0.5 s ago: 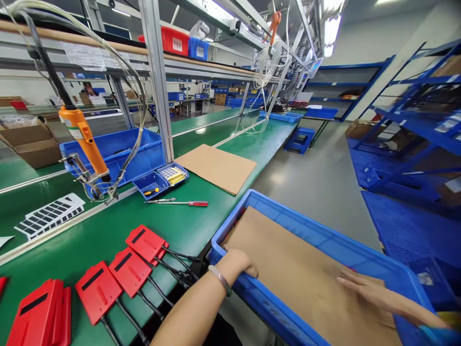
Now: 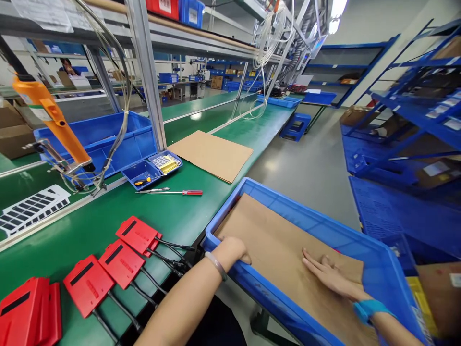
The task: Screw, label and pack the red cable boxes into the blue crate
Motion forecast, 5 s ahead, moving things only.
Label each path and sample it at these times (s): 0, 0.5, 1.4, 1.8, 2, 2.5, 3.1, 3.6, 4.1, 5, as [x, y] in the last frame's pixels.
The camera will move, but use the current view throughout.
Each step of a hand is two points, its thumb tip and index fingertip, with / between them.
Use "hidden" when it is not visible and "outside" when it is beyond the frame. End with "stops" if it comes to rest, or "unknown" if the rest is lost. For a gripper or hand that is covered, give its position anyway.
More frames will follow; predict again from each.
brown cardboard sheet: [292, 261] [259, 246] [273, 226] stops
red cable box: [89, 284] [89, 284] [89, 284] [89, 284] [89, 284] [89, 284] [89, 284] [89, 284] [91, 278] [259, 200]
red cable box: [122, 263] [122, 263] [128, 252] [131, 248] [117, 254] [161, 238] [190, 244] [204, 245] [258, 209] [246, 218]
red cable box: [138, 235] [138, 235] [144, 232] [211, 183] [252, 199] [230, 241] stops
red cable box: [151, 245] [151, 245] [194, 212] [214, 197] [252, 214] [247, 229] [238, 234] stops
right hand: [304, 259]/[303, 256] [239, 214]/[233, 208] [157, 245]/[146, 224] [219, 190]/[206, 194] [250, 208]/[244, 207] [246, 226]/[245, 232] [243, 258]/[230, 244] [236, 243]/[228, 242] [265, 209]/[262, 207] [263, 199]/[265, 205]

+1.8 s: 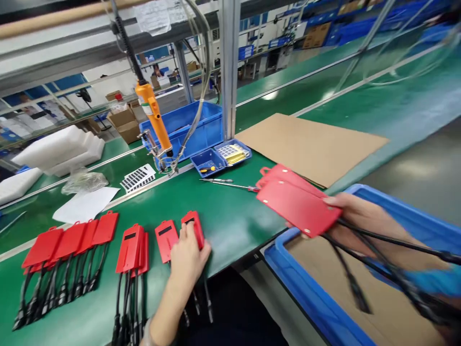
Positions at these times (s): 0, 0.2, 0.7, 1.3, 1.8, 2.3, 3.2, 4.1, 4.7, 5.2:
red cable box: [167, 240] [167, 240] [167, 240] [167, 240] [167, 240] [165, 241] [394, 229] [375, 235] stops
red cable box: [193, 230] [183, 231] [222, 232] [255, 251] [276, 260] [386, 241] [351, 246] stops
red cable box: [303, 187] [389, 227] [318, 271] stops
red cable box: [297, 205] [372, 246] [349, 262] [327, 262] [324, 259] [329, 261] stops
red cable box: [130, 249] [130, 249] [130, 249] [130, 249] [130, 249] [130, 249] hidden [288, 290] [382, 317] [353, 296]
red cable box: [138, 252] [138, 252] [138, 252] [138, 252] [138, 252] [138, 252] hidden [297, 316] hidden outside
red cable box: [145, 256] [145, 256] [145, 256] [145, 256] [145, 256] [145, 256] hidden [286, 341] outside outside
left hand: [200, 238]/[191, 225] [185, 237]/[175, 220] [226, 242]/[211, 222] [261, 263]/[246, 236] [281, 271]/[268, 241] [186, 242]/[167, 226] unknown
right hand: [313, 199]/[285, 198] [375, 239]/[354, 231] [351, 260]/[343, 265] [333, 299]/[310, 271] [330, 279]/[311, 269] [408, 248]/[398, 240] [410, 230]/[409, 240] [281, 336]/[275, 299] outside outside

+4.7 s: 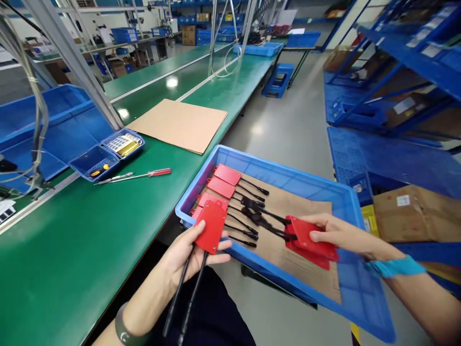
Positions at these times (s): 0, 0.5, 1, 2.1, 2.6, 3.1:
red cable box: [210, 226] [200, 223] [258, 271] hidden hidden hidden
red cable box: [311, 236] [298, 236] [293, 242] hidden hidden hidden
red cable box: [308, 252] [294, 264] hidden hidden hidden hidden
left hand: [206, 221]/[222, 224] [201, 233]/[205, 219] [225, 258]/[258, 261] unknown
right hand: [299, 239]/[287, 234] [290, 222]/[298, 233] [255, 294]/[232, 239] unknown

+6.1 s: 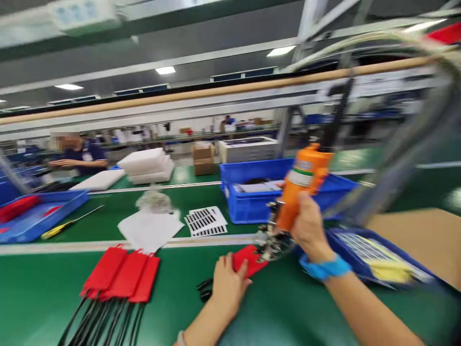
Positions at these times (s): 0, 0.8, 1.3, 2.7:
orange electric screwdriver: [301, 187] [292, 198] [298, 206] [292, 185]
red cable box: [249, 260] [253, 265] [251, 263] [272, 279]
left hand: [253, 282]/[250, 261] [249, 280]/[249, 261] [248, 282]/[248, 263] [258, 291]/[263, 269]
right hand: [286, 187]/[273, 186] [293, 201]/[274, 197] [298, 215]/[280, 213] [291, 202]/[266, 196]

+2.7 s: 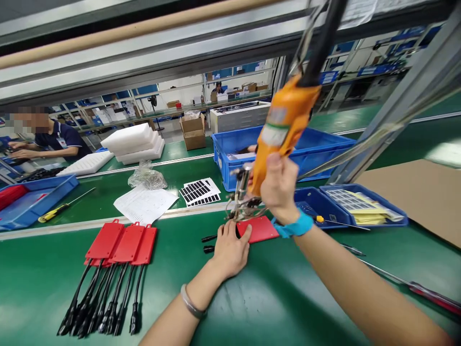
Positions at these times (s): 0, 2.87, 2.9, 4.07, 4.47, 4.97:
orange electric screwdriver: [279, 135] [342, 131] [341, 134] [306, 164] [321, 124] [290, 145]
red cable box: [257, 229] [226, 211] stops
red cable box: [145, 245] [164, 227] [180, 226] [243, 238] [256, 244] [257, 244]
left hand: [247, 242]/[252, 224] [168, 240]/[163, 226] [179, 240]/[175, 224] [243, 252]/[243, 241] [247, 255]/[251, 241] [247, 255]/[252, 241]
right hand: [276, 148]/[252, 151] [337, 152]/[305, 147] [337, 152]/[305, 147] [306, 182]/[276, 180] [337, 131]/[289, 135] [290, 160]/[267, 163]

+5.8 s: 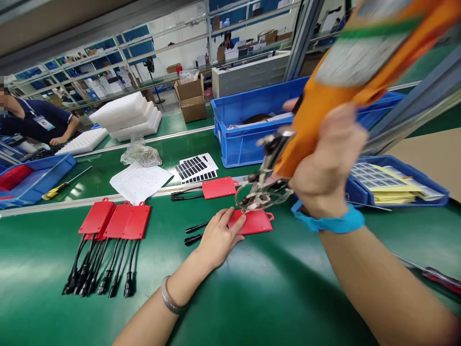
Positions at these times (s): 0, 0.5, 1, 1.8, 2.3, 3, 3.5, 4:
orange electric screwdriver: [346, 77] [262, 101] [253, 104] [253, 114] hidden [293, 124] [304, 135] [339, 19]
red cable box: [251, 222] [246, 217] [246, 219] [249, 218] [240, 211] [230, 216] [231, 213] [230, 213]
left hand: [244, 234]/[245, 216] [239, 232]/[242, 214] [240, 231]/[243, 214] [237, 230]/[242, 215] [240, 229]/[231, 207] [241, 229]/[230, 208] [241, 230]/[231, 206] [216, 223]/[217, 217]
right hand: [348, 94]/[287, 105] [261, 126]/[238, 126] [248, 127]/[230, 134] [249, 125]/[227, 131] unknown

